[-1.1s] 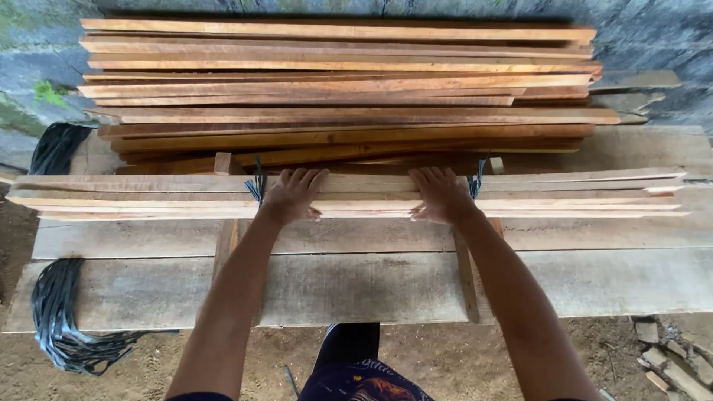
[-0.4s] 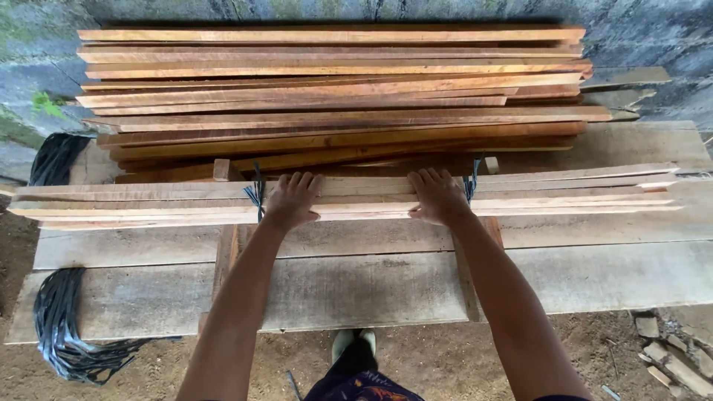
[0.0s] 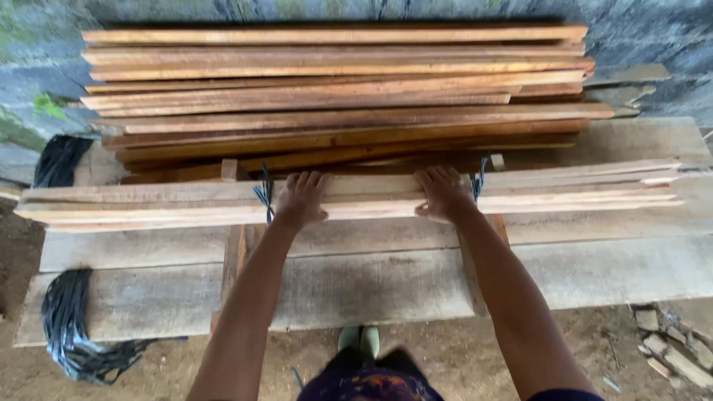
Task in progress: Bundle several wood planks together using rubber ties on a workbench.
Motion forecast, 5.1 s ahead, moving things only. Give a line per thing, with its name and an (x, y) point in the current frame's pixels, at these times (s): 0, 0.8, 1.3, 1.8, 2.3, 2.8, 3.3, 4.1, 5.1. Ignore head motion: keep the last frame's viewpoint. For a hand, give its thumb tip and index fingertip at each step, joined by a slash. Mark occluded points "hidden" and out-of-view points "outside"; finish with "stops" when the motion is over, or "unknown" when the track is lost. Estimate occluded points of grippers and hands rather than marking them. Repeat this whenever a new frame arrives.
tied bundle of pale wood planks: (359, 198) (351, 199) (363, 198) (360, 197) (357, 198) (363, 192) (363, 193) (356, 236) (354, 215)
left hand: (322, 215)/(327, 177) (404, 212)/(408, 178) (401, 213)/(404, 176) (396, 214)/(403, 176) (379, 214)/(387, 174) (312, 213)/(317, 172) (320, 210)/(315, 173) (316, 254)/(311, 220) (311, 213)/(310, 187)
right hand: (421, 209)/(419, 178) (431, 210)/(416, 172) (481, 210)/(485, 161) (482, 208)/(481, 170) (474, 217)/(482, 166) (415, 218)/(416, 165) (407, 207)/(417, 175) (410, 251)/(417, 220) (402, 215)/(409, 185)

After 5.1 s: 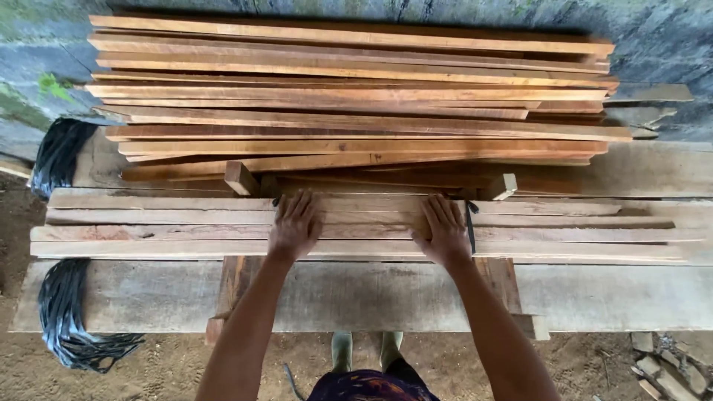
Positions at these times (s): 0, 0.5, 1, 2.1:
left hand: (318, 222)/(319, 195) (319, 217)/(318, 197) (341, 253)/(346, 264) (316, 236)/(322, 233)
right hand: (411, 231)/(421, 201) (414, 230)/(422, 200) (396, 204)/(397, 200) (416, 210)/(458, 222)

